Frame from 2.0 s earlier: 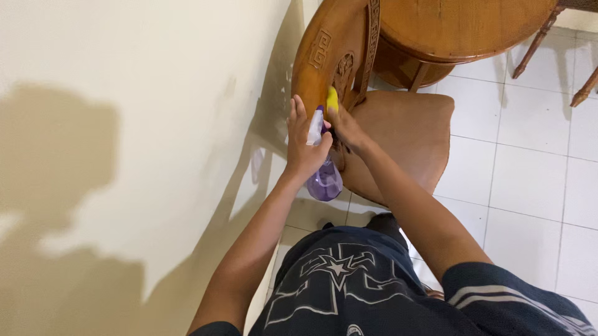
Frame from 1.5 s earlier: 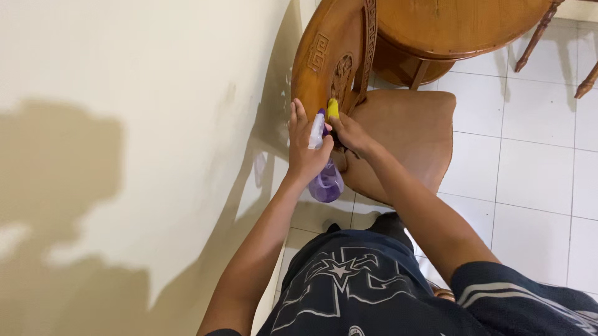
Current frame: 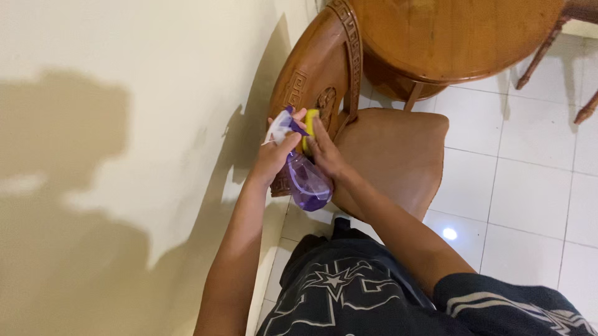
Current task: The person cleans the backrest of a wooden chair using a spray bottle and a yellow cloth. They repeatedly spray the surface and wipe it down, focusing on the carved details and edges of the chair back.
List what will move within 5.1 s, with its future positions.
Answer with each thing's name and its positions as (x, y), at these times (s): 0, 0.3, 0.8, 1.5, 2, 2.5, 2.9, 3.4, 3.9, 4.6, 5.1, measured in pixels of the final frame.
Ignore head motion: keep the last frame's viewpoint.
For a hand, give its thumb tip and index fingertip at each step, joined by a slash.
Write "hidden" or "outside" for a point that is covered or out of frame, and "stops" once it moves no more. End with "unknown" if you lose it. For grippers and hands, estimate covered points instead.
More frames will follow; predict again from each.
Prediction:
purple spray bottle: (302, 169) (298, 162) (308, 164) (308, 180) (308, 180) (290, 163) (292, 161) (294, 155) (298, 152) stops
yellow cloth with dark edging: (310, 127) (307, 130) (332, 117) (329, 111) (326, 109) (308, 104) (303, 102) (310, 96) (309, 104) (311, 92) (305, 94)
left hand: (298, 135)/(304, 125) (291, 131)/(298, 118) (311, 135)/(318, 125) (325, 138)/(327, 139) (321, 143)/(322, 141) (277, 133)/(286, 121) (278, 131)/(288, 122) (282, 124)/(289, 117) (288, 123)/(294, 118) stops
right hand: (310, 137)/(313, 118) (306, 138)/(311, 121) (348, 114)/(334, 106) (349, 111)/(331, 98) (347, 106)/(330, 95) (307, 115)/(315, 94) (299, 116)/(310, 91) (303, 109)/(316, 86) (300, 118)/(314, 92) (304, 105)/(317, 80) (299, 117)/(311, 85)

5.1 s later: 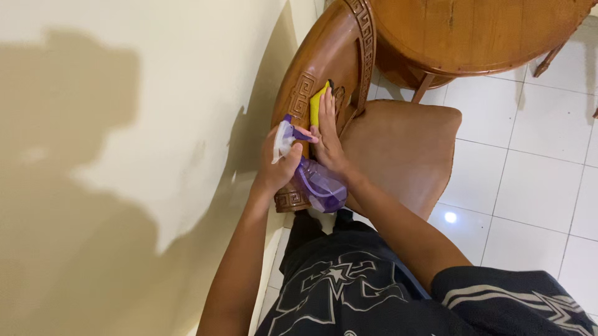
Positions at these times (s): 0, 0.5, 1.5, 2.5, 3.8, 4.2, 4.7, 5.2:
purple spray bottle: (312, 174) (306, 175) (308, 179) (318, 178) (315, 152) stops
yellow cloth with dark edging: (318, 106) (306, 107) (300, 101) (332, 50) (331, 81) (331, 88) (327, 97) (326, 99)
left hand: (300, 144)/(305, 134) (296, 146)/(302, 136) (299, 149)/(304, 139) (310, 151)/(314, 139) (309, 125)/(317, 113) (308, 125)/(314, 115) (312, 127)/(317, 119) (314, 126)/(319, 118)
right hand: (311, 131)/(324, 96) (305, 133)/(298, 100) (304, 128)/(288, 102) (332, 71)/(325, 40) (317, 96)/(340, 64) (321, 97)/(341, 74) (319, 114)/(336, 88) (316, 123)/(322, 97)

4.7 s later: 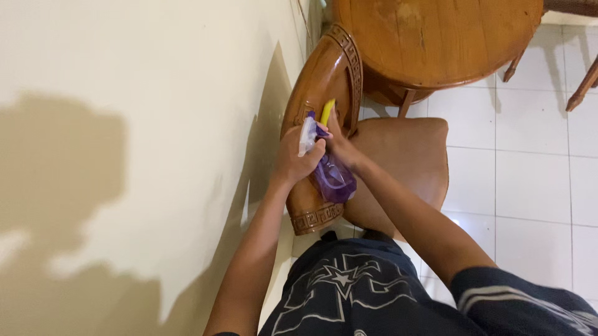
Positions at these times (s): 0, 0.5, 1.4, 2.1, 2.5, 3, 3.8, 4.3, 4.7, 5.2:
yellow cloth with dark edging: (327, 114) (327, 116) (329, 107) (326, 116) (329, 110) (333, 102) (325, 80) (312, 90) (318, 87) (321, 80)
right hand: (322, 130)/(334, 105) (321, 138)/(322, 115) (323, 133)/(333, 95) (329, 131)/(327, 94) (333, 124)/(333, 86) (328, 113)/(335, 84) (321, 101)/(324, 69) (317, 114)/(307, 85) (318, 110)/(310, 80) (324, 85)/(308, 71)

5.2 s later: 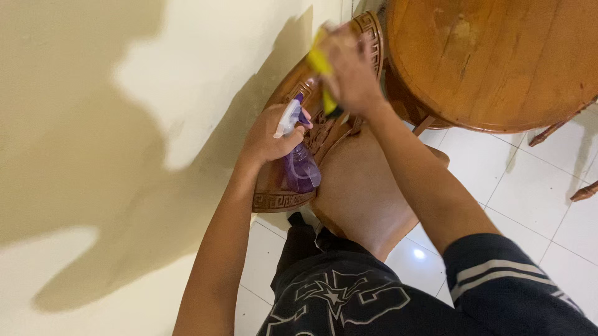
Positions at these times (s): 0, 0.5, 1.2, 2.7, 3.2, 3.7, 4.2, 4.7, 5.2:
purple spray bottle: (299, 154) (301, 156) (298, 151) (272, 201) (274, 201) (290, 163) (280, 149) (283, 150) (285, 153)
yellow cloth with dark edging: (324, 67) (348, 40) (336, 137) (323, 162) (325, 162) (352, 156) (329, 102) (318, 109) (315, 98)
left hand: (302, 130)/(306, 121) (303, 132)/(308, 122) (303, 124)/(308, 116) (304, 178)/(304, 178) (305, 175)/(309, 173) (306, 135)/(305, 137) (283, 130)/(291, 120) (288, 131)/(294, 121) (289, 132)/(295, 122)
right hand: (324, 74)/(316, 53) (337, 52)/(350, 16) (346, 130)/(341, 119) (334, 159)/(330, 146) (339, 158)/(332, 147) (376, 155)/(359, 143) (315, 100)/(325, 93) (315, 110)/(327, 107) (301, 109)/(320, 93)

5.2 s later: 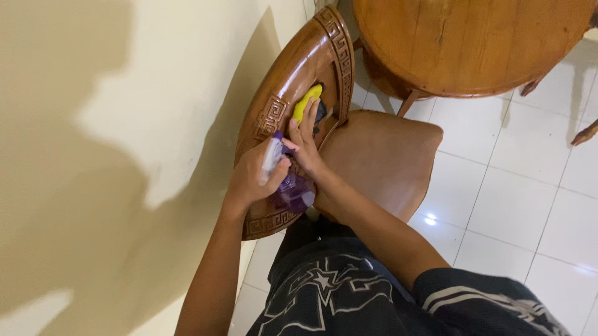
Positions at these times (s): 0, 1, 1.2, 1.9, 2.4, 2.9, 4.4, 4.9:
purple spray bottle: (290, 180) (291, 175) (298, 171) (336, 193) (349, 208) (356, 198) stops
yellow cloth with dark edging: (307, 105) (304, 115) (299, 111) (308, 118) (306, 100) (302, 105) (309, 54) (307, 57)
left hand: (289, 159)/(293, 146) (303, 148)/(299, 140) (316, 146)/(306, 133) (324, 158)/(307, 136) (304, 122)/(315, 95) (298, 144)/(307, 108) (317, 89)/(318, 41) (325, 57)/(301, 19)
right hand: (295, 121)/(312, 98) (310, 123)/(302, 118) (320, 130)/(302, 121) (333, 178)/(336, 158) (349, 193)/(355, 171) (351, 185)/(353, 162) stops

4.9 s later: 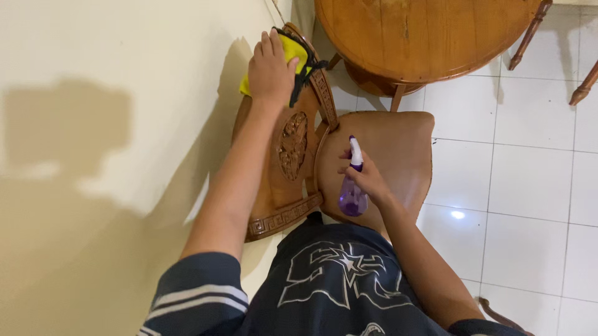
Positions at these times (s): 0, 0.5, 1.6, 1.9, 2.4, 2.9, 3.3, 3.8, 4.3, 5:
purple spray bottle: (353, 184) (355, 186) (355, 185) (346, 159) (337, 137) (340, 140) (342, 146) (341, 149) (333, 165) (350, 187)
yellow cloth with dark edging: (282, 62) (281, 56) (268, 77) (266, 68) (279, 65) (285, 76) (273, 116) (268, 118) (270, 121) (258, 138)
left hand: (298, 58)/(270, 30) (297, 54)/(267, 33) (288, 92)/(255, 58) (282, 68)/(260, 49) (288, 67)/(276, 38) (311, 99)/(315, 51) (291, 124)/(287, 91) (289, 128)/(279, 91) (283, 135)/(258, 100) (269, 138)/(232, 118)
right hand: (347, 170)/(346, 151) (345, 173)/(347, 154) (344, 172)/(344, 155) (340, 149)/(338, 126) (323, 127)/(323, 102) (326, 126)/(326, 104) (336, 133)/(332, 111) (330, 135)/(334, 115) (317, 154)/(308, 134) (336, 179)/(324, 157)

